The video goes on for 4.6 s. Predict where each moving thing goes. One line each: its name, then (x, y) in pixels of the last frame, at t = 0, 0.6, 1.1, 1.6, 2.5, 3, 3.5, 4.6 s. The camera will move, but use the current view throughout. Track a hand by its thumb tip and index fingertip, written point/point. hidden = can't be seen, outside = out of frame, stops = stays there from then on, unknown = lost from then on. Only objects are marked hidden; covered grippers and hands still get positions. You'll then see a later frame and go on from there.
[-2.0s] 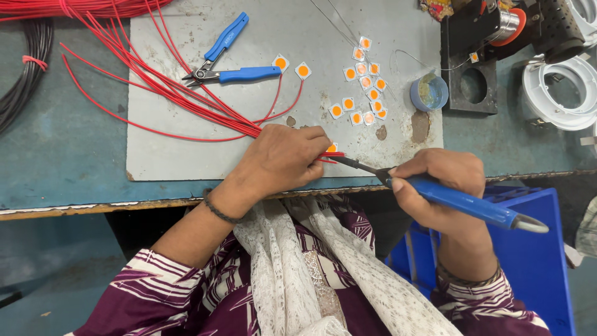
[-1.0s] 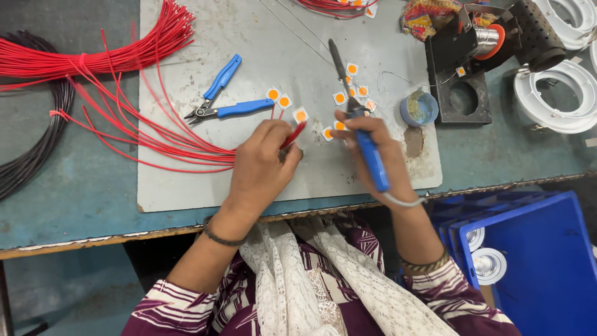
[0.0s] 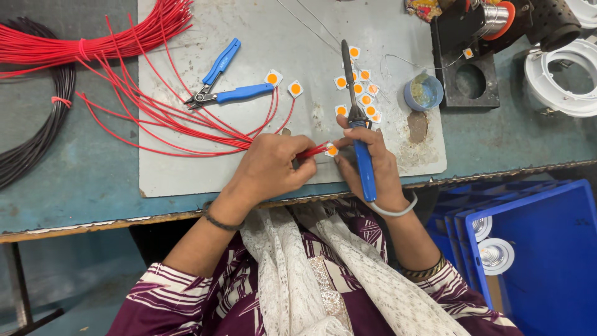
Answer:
blue soldering iron: (359, 129) (383, 131) (455, 180) (457, 174) (445, 179) (452, 179) (444, 181) (445, 183)
right hand: (337, 159)/(349, 131) (357, 156)/(374, 130) (491, 176)/(470, 175) (483, 166)/(469, 167) (456, 175)/(447, 172) (445, 166)/(442, 166) (418, 171)/(425, 168) (420, 173)/(431, 172)

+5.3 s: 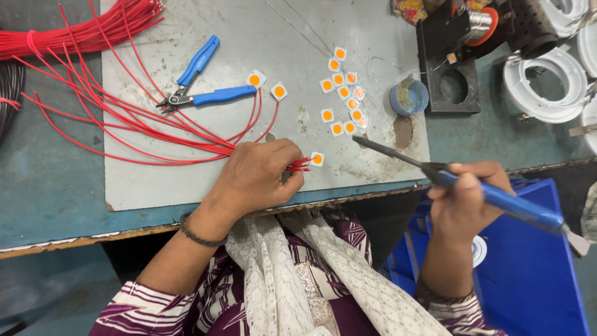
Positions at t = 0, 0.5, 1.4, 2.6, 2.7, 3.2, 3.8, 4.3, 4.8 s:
blue soldering iron: (457, 182) (447, 170) (423, 190) (419, 174) (419, 179) (420, 186) (423, 184) (418, 184) (429, 183)
left hand: (296, 171)/(294, 163) (298, 169)/(300, 156) (301, 175)/(305, 157) (303, 178)/(297, 164) (303, 176)/(299, 162) (302, 173)/(305, 155) (304, 174)/(301, 159) stops
right hand: (463, 175)/(456, 172) (469, 163)/(457, 165) (425, 184)/(419, 179) (394, 163)/(392, 164) (391, 170)/(390, 170) (391, 174)/(390, 171) (398, 173)/(395, 168) (387, 175)/(387, 171) (409, 171)/(405, 168)

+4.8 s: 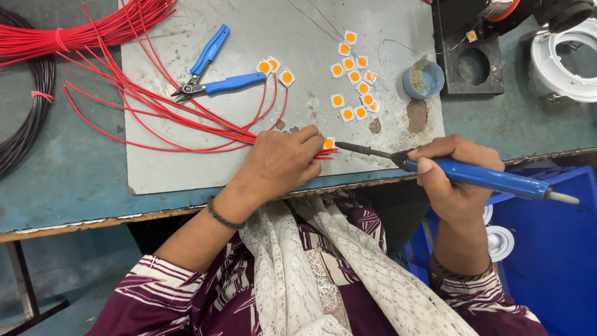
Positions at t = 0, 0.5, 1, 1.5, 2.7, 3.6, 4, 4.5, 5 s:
blue soldering iron: (443, 168) (432, 169) (432, 160) (428, 162) (431, 159) (429, 160) (433, 161) (458, 146) (370, 98)
bunch of loose red wires: (203, 119) (204, 120) (204, 120) (204, 120) (203, 120) (203, 121) (203, 121) (203, 122) (190, 129)
left hand: (317, 162)/(314, 148) (318, 162)/(315, 147) (318, 160)/(312, 148) (318, 160)/(313, 148) (320, 162)/(313, 151) (320, 161)/(312, 151) (320, 161)/(312, 151) (320, 161)/(312, 152) (301, 132)/(294, 124)
right hand: (422, 156)/(418, 153) (399, 159)/(398, 156) (397, 152)/(398, 148) (393, 154)/(393, 151) (394, 151)/(394, 148) (395, 153)/(394, 149) (398, 154)/(398, 149) (441, 137)/(436, 134) (362, 122)/(361, 103)

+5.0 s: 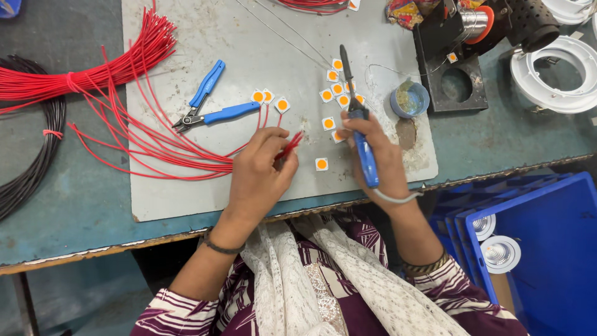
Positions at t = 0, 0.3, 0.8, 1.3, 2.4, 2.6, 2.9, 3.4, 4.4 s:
blue soldering iron: (359, 119) (367, 123) (407, 156) (425, 191) (424, 192) (434, 186) (442, 178) (449, 177) (444, 168)
bunch of loose red wires: (188, 157) (188, 158) (199, 156) (202, 151) (203, 150) (203, 150) (203, 151) (192, 159) (187, 156)
white and orange LED chip: (322, 164) (322, 164) (322, 164) (321, 164) (322, 163) (321, 164) (322, 164) (305, 139) (272, 102)
white and orange LED chip: (338, 136) (330, 146) stops
left hand: (294, 155)/(288, 147) (291, 150)/(286, 141) (307, 183)/(299, 178) (308, 180)/(306, 172) (313, 179)/(308, 171) (313, 180)/(309, 171) (311, 181)/(305, 174) (298, 165)/(292, 158) (289, 151)/(286, 141)
right hand: (352, 142)/(351, 125) (352, 152)/(359, 129) (410, 175)/(417, 151) (411, 187)/(410, 180) (398, 185)/(400, 177) (411, 180)/(411, 172) (422, 174)/(422, 168) (429, 171)/(428, 165) (422, 166)/(419, 159)

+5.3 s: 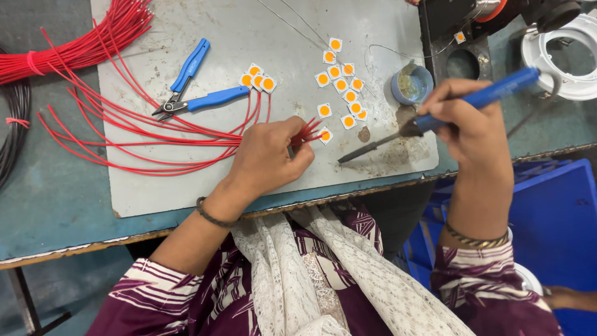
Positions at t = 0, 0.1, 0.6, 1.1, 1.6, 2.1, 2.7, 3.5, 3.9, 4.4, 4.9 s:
blue soldering iron: (438, 118) (441, 126) (448, 140) (453, 153) (453, 162) (469, 155) (343, 114) (398, 139) (442, 180) (429, 179) (435, 181)
bunch of loose red wires: (182, 133) (183, 135) (183, 135) (184, 135) (184, 135) (183, 135) (179, 134) (189, 134) (190, 136) stops
white and orange LED chip: (325, 135) (325, 135) (325, 135) (325, 135) (325, 135) (325, 135) (325, 135) (322, 153) stops
left hand: (308, 145)/(302, 139) (308, 147)/(302, 142) (307, 154)/(301, 145) (309, 155)/(303, 144) (310, 156)/(303, 144) (309, 153)/(305, 140) (299, 153)/(293, 149) (305, 166)/(313, 155) (309, 166)/(312, 157) stops
right hand: (441, 108)/(430, 112) (452, 115)/(438, 120) (455, 130)/(444, 130) (443, 149)/(433, 145) (417, 159)/(415, 148) (454, 152)/(446, 143) (336, 146)/(335, 126) (390, 160)/(406, 128) (445, 172)/(438, 171) (405, 167)/(407, 161) (408, 172)/(410, 168)

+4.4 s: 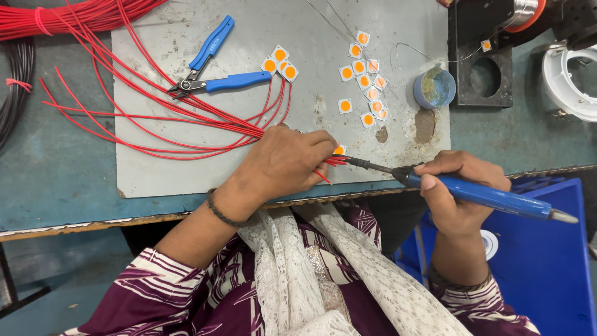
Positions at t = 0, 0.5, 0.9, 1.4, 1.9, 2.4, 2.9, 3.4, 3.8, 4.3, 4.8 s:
blue soldering iron: (444, 186) (452, 189) (446, 189) (465, 183) (377, 89) (355, 107) (361, 111) (356, 114) (362, 116) (482, 203) (459, 193)
bunch of loose red wires: (203, 119) (205, 117) (205, 119) (206, 118) (203, 116) (177, 122) (187, 120) stops
white and orange LED chip: (339, 150) (340, 149) (339, 150) (339, 150) (337, 142) (303, 69) stops
white and orange LED chip: (345, 105) (345, 105) (345, 105) (345, 105) (345, 105) (330, 134) (333, 136) stops
left hand: (320, 160)/(325, 152) (323, 162)/(323, 154) (324, 162)/(324, 155) (324, 164)/(321, 155) (323, 157)/(322, 145) (302, 107)/(302, 96) (312, 146)/(313, 134) (308, 150)/(309, 137) (311, 162)/(316, 139) (311, 157)/(317, 138) (314, 157)/(317, 142)
right hand: (422, 172)/(423, 166) (426, 177)/(427, 173) (418, 176)/(419, 168) (449, 171)/(449, 166) (364, 116)/(369, 93) (334, 141)/(347, 113) (334, 145)/(349, 117) (334, 147)/(347, 121) (343, 148)/(356, 123) (490, 197)/(489, 190) (456, 180)/(456, 181)

